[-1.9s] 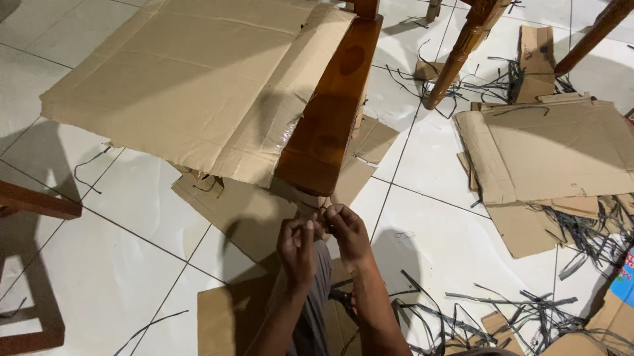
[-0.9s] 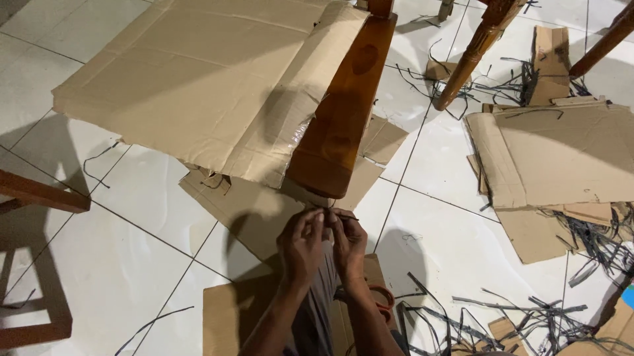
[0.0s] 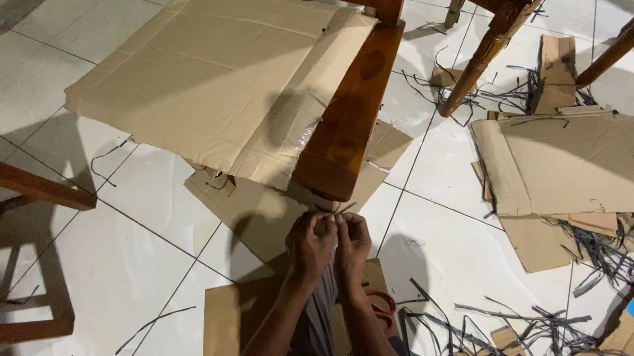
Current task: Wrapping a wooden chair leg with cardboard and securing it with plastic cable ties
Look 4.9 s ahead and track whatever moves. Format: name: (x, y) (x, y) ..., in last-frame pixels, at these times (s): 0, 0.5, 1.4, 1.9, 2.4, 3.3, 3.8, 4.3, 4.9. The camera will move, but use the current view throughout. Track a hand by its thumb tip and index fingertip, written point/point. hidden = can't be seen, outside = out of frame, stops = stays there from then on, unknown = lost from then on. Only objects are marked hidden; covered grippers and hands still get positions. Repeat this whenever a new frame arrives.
left hand: (328, 212)/(325, 215) (327, 213)/(328, 218) (333, 238)/(334, 221) (324, 225)/(326, 214) (331, 218)/(330, 213) (323, 214)/(323, 210) (326, 210)/(324, 205) (330, 211)/(326, 210) (315, 217)/(302, 206)
right hand: (340, 217)/(341, 218) (339, 220)/(337, 217) (340, 220)/(334, 226) (340, 216)/(335, 220) (340, 218)/(334, 220) (347, 216)/(349, 215) (330, 221)/(328, 236) (337, 224)/(339, 244) (352, 225)/(345, 240)

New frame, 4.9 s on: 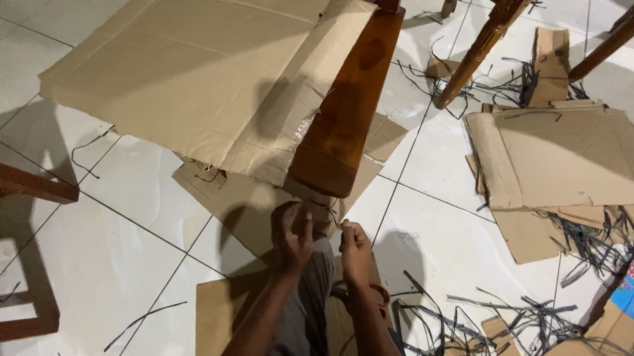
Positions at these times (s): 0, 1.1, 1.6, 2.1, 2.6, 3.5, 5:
thin black plastic tie: hidden hidden hidden hidden hidden (471, 303) (509, 230)
left hand: (309, 214)/(296, 203) (330, 212)/(318, 192) (324, 216)/(312, 191) (336, 208)/(329, 207) (344, 218)/(329, 194) (382, 280)/(378, 275) (397, 280)/(398, 302)
right hand: (348, 221)/(340, 237) (327, 223)/(338, 203) (330, 220)/(338, 203) (331, 248)/(335, 244) (400, 246)/(401, 243) (443, 304)/(445, 306) (527, 267)/(524, 269)

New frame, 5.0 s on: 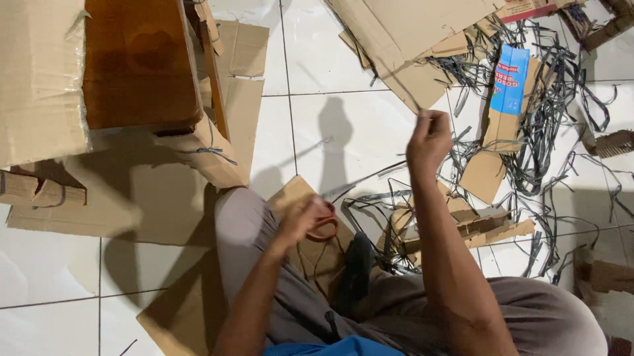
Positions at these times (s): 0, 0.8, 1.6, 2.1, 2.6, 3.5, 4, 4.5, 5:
thin black plastic tie: (396, 87) (315, 191) (313, 179) (282, 172) (262, 148) (230, 160) (233, 161) (229, 177) (230, 181)
long black plastic strip: (362, 181) (354, 154) stops
left hand: (322, 192)/(334, 210) (311, 188)/(315, 192) (295, 183)/(301, 193) (244, 190)/(247, 192) (250, 166)/(200, 154) (194, 161)/(199, 159) (193, 198)/(201, 198) (239, 184)/(234, 182) (223, 186)/(219, 185)
right hand: (423, 113)/(421, 117) (305, 174)/(303, 181) (329, 160)/(329, 144) (316, 154)/(311, 156) (282, 135)/(274, 127) (228, 156)/(220, 155) (236, 152)/(230, 150) (241, 166)/(231, 166) (235, 181)/(232, 182)

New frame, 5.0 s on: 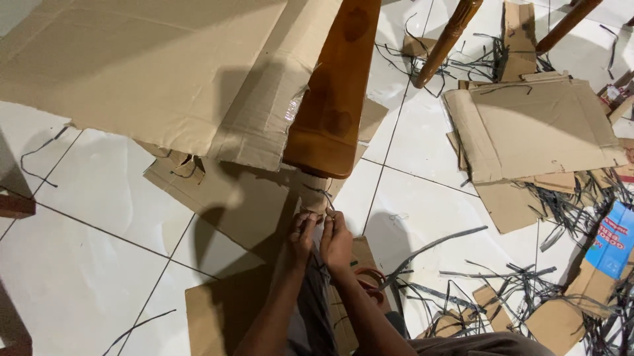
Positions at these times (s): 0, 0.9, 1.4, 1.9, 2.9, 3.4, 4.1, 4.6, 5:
left hand: (312, 216)/(308, 214) (323, 213)/(327, 217) (319, 242)/(321, 231) (327, 247)/(339, 245) (319, 222)/(319, 223) (324, 224)/(323, 229) (327, 222)/(326, 228) (333, 218)/(332, 219) (327, 225)/(329, 223)
right hand: (329, 218)/(324, 217) (325, 223)/(324, 231) (335, 213)/(328, 214) (338, 206)/(332, 201) (331, 221)/(325, 231) (334, 214)/(325, 215) (334, 234)/(329, 233) (340, 230)/(335, 228) (329, 229)/(330, 241)

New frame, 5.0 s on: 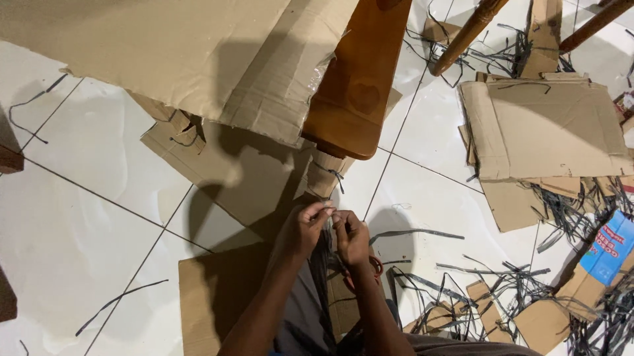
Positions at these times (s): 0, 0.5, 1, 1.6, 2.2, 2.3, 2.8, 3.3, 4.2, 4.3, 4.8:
thin black plastic tie: (328, 206) (325, 209) (323, 202) (322, 203) (329, 201) (330, 198) (331, 195) (320, 198) (319, 199) (317, 198) (321, 195)
left hand: (333, 208)/(334, 206) (325, 212)/(323, 212) (323, 214)/(323, 215) (323, 215)/(319, 216) (309, 205)/(310, 218) (311, 200)/(314, 202) (302, 193)/(301, 198) (311, 206)/(315, 217) (315, 197)/(319, 202) (300, 199)/(312, 208) (300, 188)/(299, 192)
right hand: (336, 213)/(335, 225) (335, 212)/(334, 215) (328, 200)/(327, 197) (326, 203)/(336, 200) (356, 193)/(353, 190) (357, 188)/(354, 185) (357, 180)/(357, 179) (335, 199)/(334, 203) (335, 196)/(334, 195) (333, 194)/(328, 203) (331, 193)/(325, 198)

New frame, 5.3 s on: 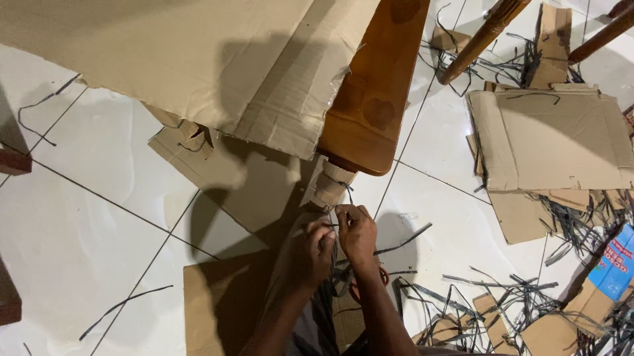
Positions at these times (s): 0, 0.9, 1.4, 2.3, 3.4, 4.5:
left hand: (334, 233)/(331, 237) (325, 214)/(324, 218) (335, 228)/(328, 231) (330, 204)/(328, 208) (327, 208)/(328, 213) (326, 211)/(326, 208)
right hand: (339, 208)/(338, 211) (338, 213)/(334, 215) (339, 214)/(331, 213) (335, 211)/(332, 214) (336, 221)/(329, 216) (336, 215)/(334, 215)

